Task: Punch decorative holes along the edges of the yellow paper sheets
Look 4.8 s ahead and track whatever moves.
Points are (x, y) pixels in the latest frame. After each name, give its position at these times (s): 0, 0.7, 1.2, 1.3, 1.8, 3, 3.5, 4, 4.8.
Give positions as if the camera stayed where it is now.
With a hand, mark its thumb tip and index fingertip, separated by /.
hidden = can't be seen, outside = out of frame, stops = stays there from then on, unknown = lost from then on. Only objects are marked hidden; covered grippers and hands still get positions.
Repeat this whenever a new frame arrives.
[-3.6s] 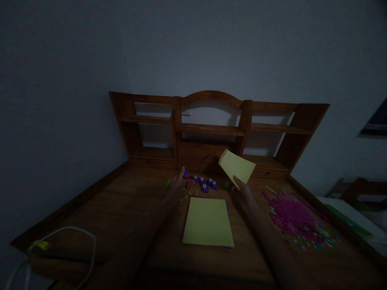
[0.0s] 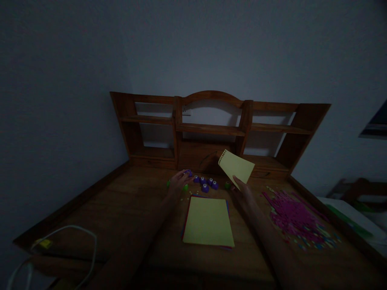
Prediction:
purple craft punch: (189, 173) (188, 173) (190, 175) (190, 174) (190, 175) (194, 178) stops
left hand: (190, 173)/(188, 172) (192, 174)/(191, 171) (191, 173)/(191, 172) (192, 173)/(190, 172) (193, 174)/(191, 173) (197, 179)/(196, 176) (199, 183)/(195, 179) (199, 184)/(197, 181) (197, 180)/(197, 184)

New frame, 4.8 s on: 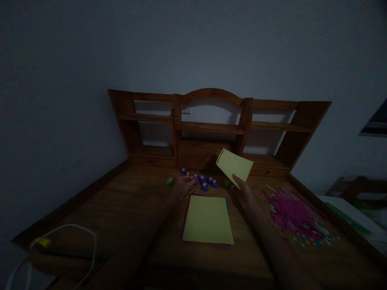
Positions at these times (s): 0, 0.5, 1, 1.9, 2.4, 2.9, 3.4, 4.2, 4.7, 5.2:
purple craft punch: (193, 179) (194, 181) (193, 176) (192, 176) (192, 177) (193, 177) (193, 179) (195, 183) (195, 185) (196, 187)
left hand: (196, 178)/(197, 182) (198, 183)/(198, 178) (196, 177)/(197, 174) (196, 179)/(195, 173) (196, 178)/(195, 175) (196, 181)/(196, 174) (196, 182)/(196, 177) (195, 186)/(198, 182) (197, 187)/(200, 183) (197, 189)/(201, 184)

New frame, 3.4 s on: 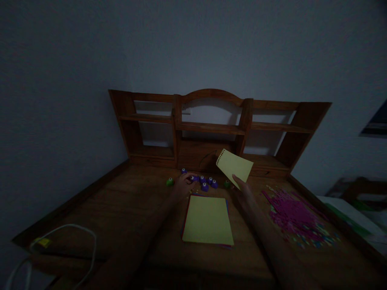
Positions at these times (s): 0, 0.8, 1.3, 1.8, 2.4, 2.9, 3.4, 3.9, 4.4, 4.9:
yellow paper sheet with perforated edge: (235, 168) (234, 168) (233, 168) (233, 168) (232, 167) (233, 166) (224, 170) (218, 175) stops
purple craft punch: (193, 179) (195, 184) (195, 186) (196, 187) (197, 188) (197, 187) (194, 175) (196, 177) stops
left hand: (196, 182)/(197, 177) (195, 186)/(198, 182) (197, 187)/(200, 183) (197, 189)/(201, 185) (198, 190)/(202, 185) (201, 193)/(201, 183) (195, 174)/(196, 171) (197, 177)/(200, 174) stops
right hand: (234, 177)/(233, 174) (233, 178)/(233, 175) (234, 177)/(231, 176) (233, 178)/(231, 175) (232, 177)/(230, 173) (233, 177)/(230, 174) (227, 180)/(224, 179) (223, 182)/(222, 183) stops

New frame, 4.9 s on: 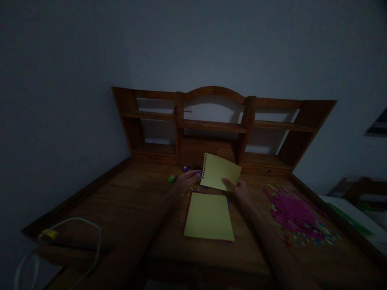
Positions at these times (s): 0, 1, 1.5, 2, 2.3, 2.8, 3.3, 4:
purple craft punch: (198, 175) (201, 183) (202, 185) (203, 184) (203, 184) (201, 185) (200, 184) (195, 174)
left hand: (200, 175)/(201, 172) (204, 185)/(206, 183) (205, 186)/(205, 184) (205, 188)/(205, 184) (206, 188)/(206, 185) (206, 188)/(206, 184) (208, 187)/(205, 183) (194, 170)/(194, 170)

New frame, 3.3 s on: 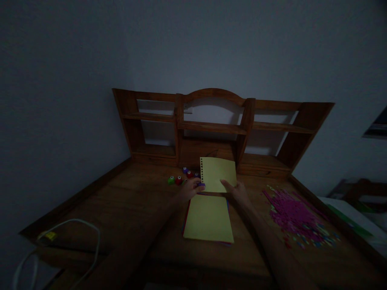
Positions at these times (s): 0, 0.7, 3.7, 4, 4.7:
yellow paper sheet with perforated edge: (218, 175) (221, 173) (221, 173) (223, 171) (226, 167)
purple craft punch: (200, 185) (195, 176) (196, 190) stops
red craft punch: (190, 174) hidden (196, 176) (199, 178) (202, 180)
left hand: (207, 188)/(205, 184) (193, 171)/(194, 171) (196, 172)/(198, 173) (198, 174)/(200, 173) (205, 185)/(204, 179)

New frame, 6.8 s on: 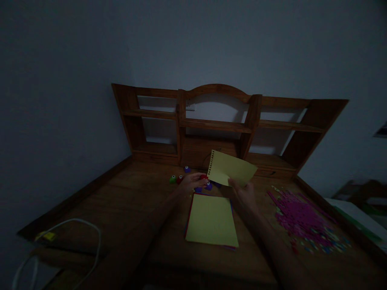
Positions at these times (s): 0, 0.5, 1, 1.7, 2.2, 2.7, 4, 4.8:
yellow paper sheet with perforated edge: (230, 168) (227, 171) (224, 174) (219, 178) (220, 178) (220, 176) (223, 174) hidden
red craft punch: (203, 178) (201, 179) (199, 182) (201, 185) (202, 185) (202, 184) (204, 183) (196, 174)
left hand: (207, 181)/(208, 176) (205, 184)/(208, 180) (203, 187)/(205, 183) (203, 190)/(203, 184) (205, 190)/(204, 184) (205, 190)/(203, 184) (211, 189)/(208, 184) (199, 172)/(198, 171)

